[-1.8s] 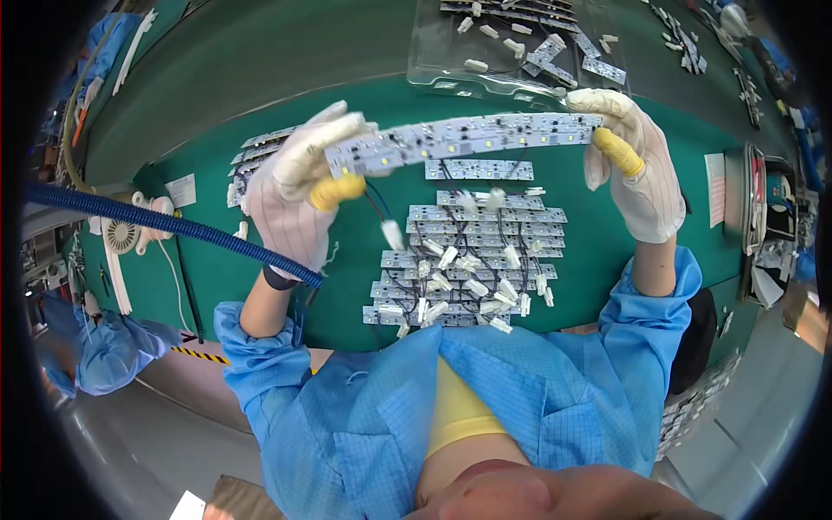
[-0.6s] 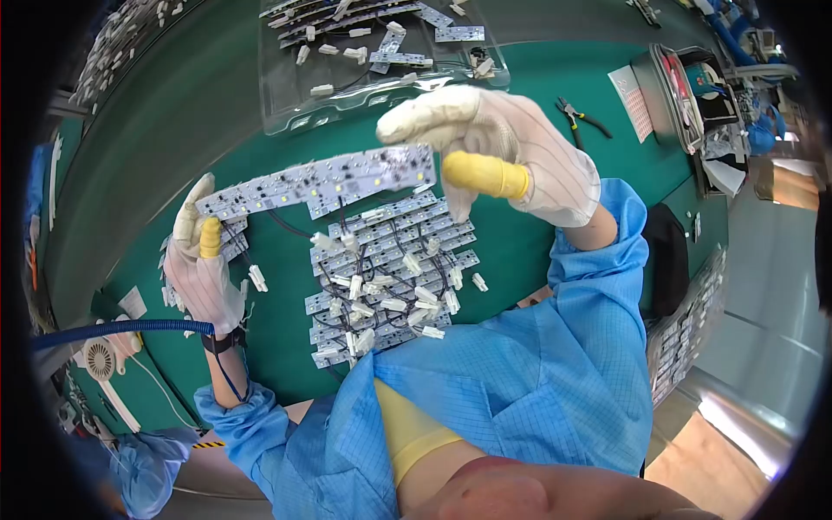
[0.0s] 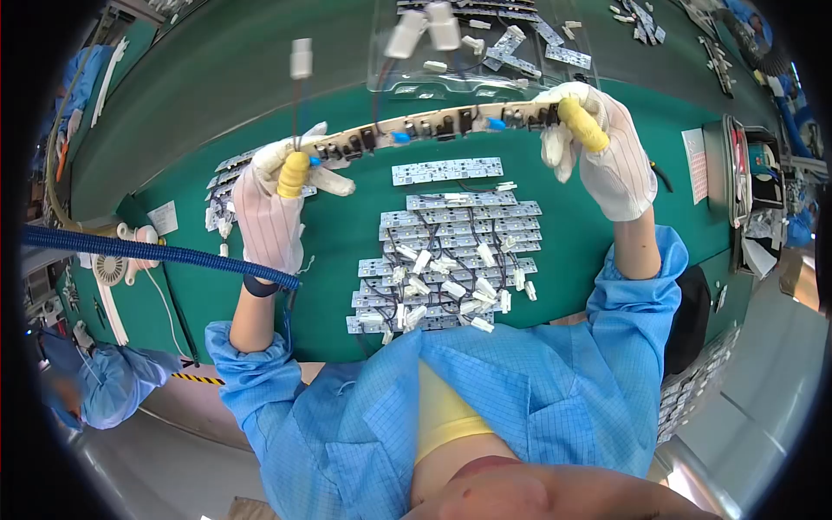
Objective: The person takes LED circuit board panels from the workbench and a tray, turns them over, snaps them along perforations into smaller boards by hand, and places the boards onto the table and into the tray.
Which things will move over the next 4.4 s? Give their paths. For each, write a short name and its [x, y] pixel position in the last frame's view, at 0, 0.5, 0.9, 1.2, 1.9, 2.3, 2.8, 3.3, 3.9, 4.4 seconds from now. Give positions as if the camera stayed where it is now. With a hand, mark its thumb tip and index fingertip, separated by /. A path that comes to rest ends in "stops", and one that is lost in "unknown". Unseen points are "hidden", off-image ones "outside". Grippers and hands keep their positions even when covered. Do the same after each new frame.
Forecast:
long LED circuit board strip: [435, 126] [430, 136] [291, 111] [283, 128] hidden hidden hidden hidden hidden hidden
bunch of small LED boards with wires: [643, 22] [643, 22] [643, 22] [643, 22] [643, 22] [643, 22] [618, 13] [635, 50] [650, 84] [620, 114]
left hand: [302, 151]/[314, 134] [288, 149]/[312, 136] [204, 143]/[207, 117] [244, 193]/[232, 136] outside [514, 76]/[531, 41] [364, 99]/[371, 84] [366, 101]/[372, 86] [360, 111]/[376, 91] [363, 108]/[376, 90]
right hand: [565, 106]/[536, 107] [569, 127]/[533, 122] [521, 159]/[499, 100] [522, 143]/[500, 103] [432, 169]/[375, 163] [441, 190]/[410, 132] outside [630, 29]/[626, 23] [638, 78]/[638, 68] [608, 58]/[602, 44]

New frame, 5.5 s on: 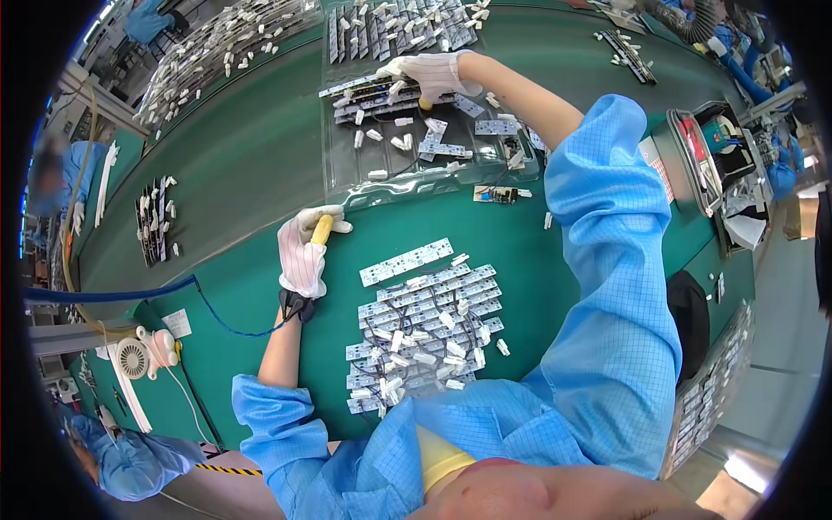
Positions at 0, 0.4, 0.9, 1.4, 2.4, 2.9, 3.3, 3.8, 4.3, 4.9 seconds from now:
bunch of long LED boards: [386, 95] [372, 92] [374, 86] [328, 81] [348, 140] [345, 146] [345, 146] [345, 146] [358, 125] [361, 126]
small LED board with wire: [445, 149] [445, 149] [445, 149] [445, 149] [445, 149] [446, 150] [451, 151] [492, 137] [471, 151] [495, 171]
left hand: [321, 226]/[335, 211] [321, 226]/[334, 211] [319, 232]/[334, 211] [319, 241]/[337, 217] [321, 242]/[338, 221] [325, 240]/[339, 222] [387, 254]/[361, 206] [419, 162]/[424, 143] [380, 172]/[377, 160] [343, 162]/[377, 140]
right hand: [431, 104]/[379, 78] [413, 102]/[384, 75] [409, 93]/[397, 71] [357, 120]/[354, 107] [377, 124]/[375, 111] [455, 150]/[445, 134] [450, 145]/[440, 131] [495, 148]/[488, 110] [479, 155]/[469, 129] [510, 188]/[488, 151]

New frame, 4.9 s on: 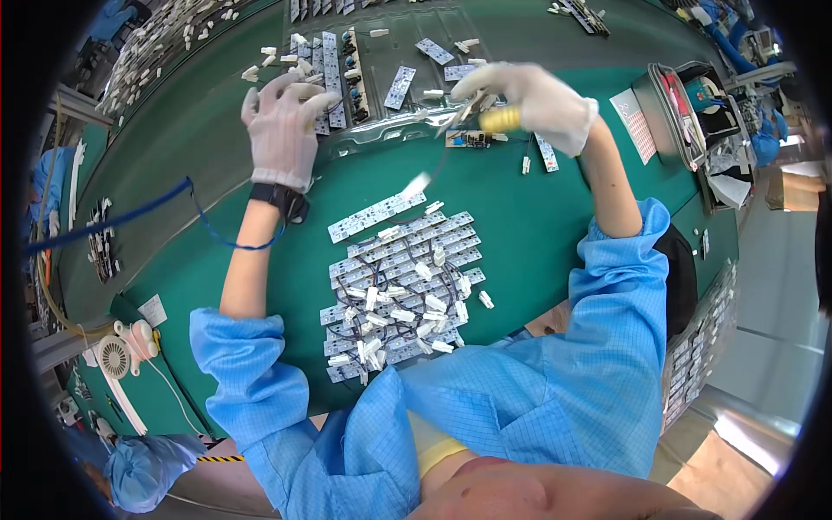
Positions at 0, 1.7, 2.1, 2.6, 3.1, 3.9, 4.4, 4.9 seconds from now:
bunch of long LED boards: [581, 16] [571, 9] outside [529, 5] [399, 46] [378, 94] stops
small LED board with wire: hidden hidden hidden hidden hidden [440, 31] [351, 235] [353, 234]
left hand: [305, 113]/[341, 88] [334, 117]/[359, 96] [332, 116]/[363, 90] [330, 119]/[359, 93] [325, 119]/[347, 94] [256, 164]/[288, 138] [321, 229]/[323, 194] [258, 248]/[253, 160]
right hand: [485, 126]/[460, 89] [563, 26]/[587, 13] [552, 19]/outside [547, 27]/[545, 15] [358, 74]/[396, 48] [454, 36]/[443, 17] [380, 295]/[343, 178] [369, 229]/[344, 209]

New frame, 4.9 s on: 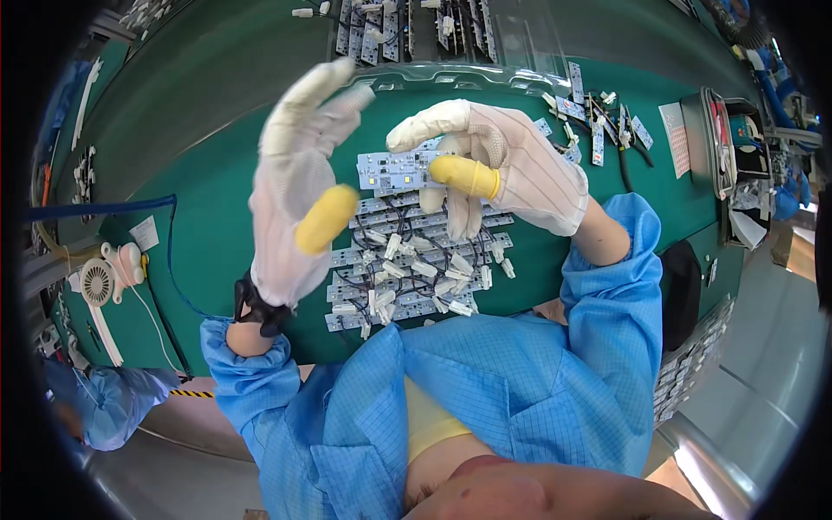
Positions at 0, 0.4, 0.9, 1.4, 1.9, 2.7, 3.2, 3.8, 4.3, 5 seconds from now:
small LED board with wire: [400, 170] [402, 164] [401, 168] [401, 180] [402, 186] [402, 180] [277, 146] stops
small LED board with wire: hidden hidden hidden hidden hidden hidden hidden [586, 115] [617, 128] [447, 221]
left hand: [298, 159]/[304, 62] [367, 223]/[314, 94] [393, 217]/[372, 143] [385, 221]/[373, 160] [390, 226]/[375, 169] [376, 211]/[363, 189] [254, 164]/[250, 133] [256, 167]/[245, 128] [337, 186]/[318, 120] [418, 244]/[413, 167]
right hand: [431, 166]/[399, 140] [441, 162]/[405, 130] [438, 202]/[413, 128] [440, 201]/[413, 138] [437, 202]/[409, 146] [451, 189]/[426, 164] [581, 90]/[577, 53] [584, 118]/[575, 93] [643, 142]/[636, 97] [429, 203]/[396, 84]

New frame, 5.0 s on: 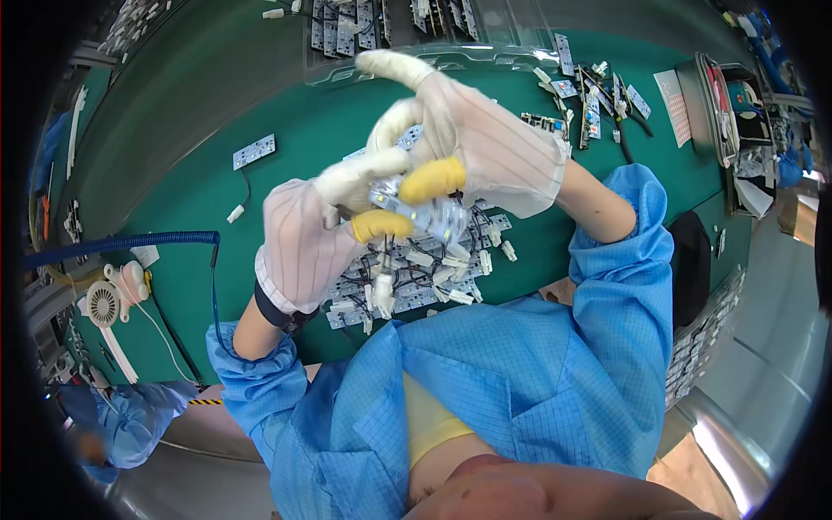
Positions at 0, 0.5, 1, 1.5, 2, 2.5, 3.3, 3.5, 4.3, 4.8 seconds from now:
small LED board with wire: [419, 208] [383, 171] [384, 167] [382, 160] [374, 160] [329, 132] [253, 152] stops
small LED board with wire: [542, 122] [542, 122] [542, 122] [542, 122] [542, 122] [542, 122] [542, 122] [542, 122] [602, 77] [375, 177]
left hand: [406, 234]/[391, 154] [377, 216]/[329, 150] [370, 217]/[333, 149] [357, 204]/[318, 140] [347, 198]/[321, 146] [289, 158]/[280, 118] [394, 196]/[382, 195] [428, 273]/[437, 258] [341, 189]/[343, 152] [394, 201]/[364, 149]
right hand: [408, 191]/[366, 71] [422, 186]/[387, 129] [424, 191]/[394, 126] [424, 189]/[401, 99] [427, 173]/[401, 118] [414, 166]/[387, 89] [389, 158]/[371, 92] [401, 195]/[363, 131] [606, 86]/[599, 27] [437, 213]/[390, 107]

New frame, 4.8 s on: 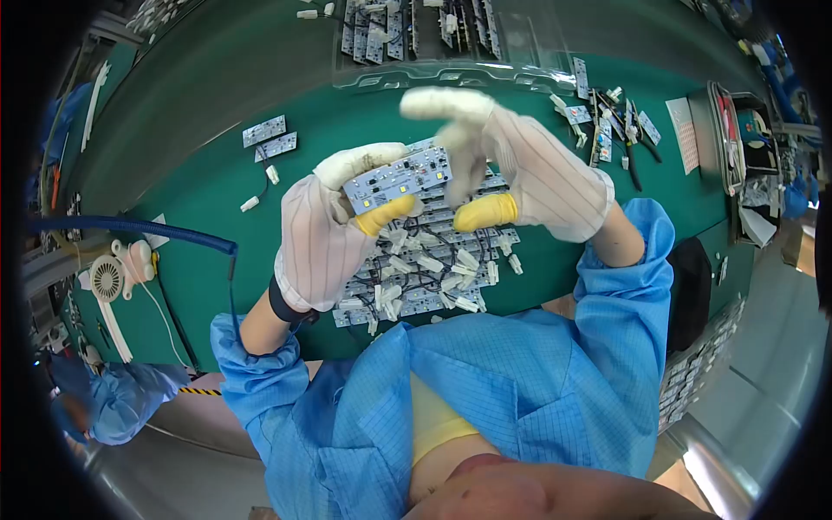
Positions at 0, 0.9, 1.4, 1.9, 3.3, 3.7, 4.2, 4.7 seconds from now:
small LED board with wire: [398, 181] [410, 172] [405, 164] [411, 235] [393, 280] [400, 222] [401, 172] [403, 178]
left hand: [415, 205]/[390, 153] [388, 212]/[369, 141] [387, 195]/[366, 129] [377, 216]/[380, 190] [371, 329]/[384, 297] [374, 259]/[237, 168] [393, 214]/[365, 140] [392, 220]/[363, 147]
right hand: [455, 219]/[419, 116] [453, 195]/[434, 126] [459, 201]/[434, 120] [463, 164]/[436, 152] [436, 215]/[406, 170] [433, 261]/[386, 198] [460, 211]/[419, 133] [460, 219]/[426, 131]

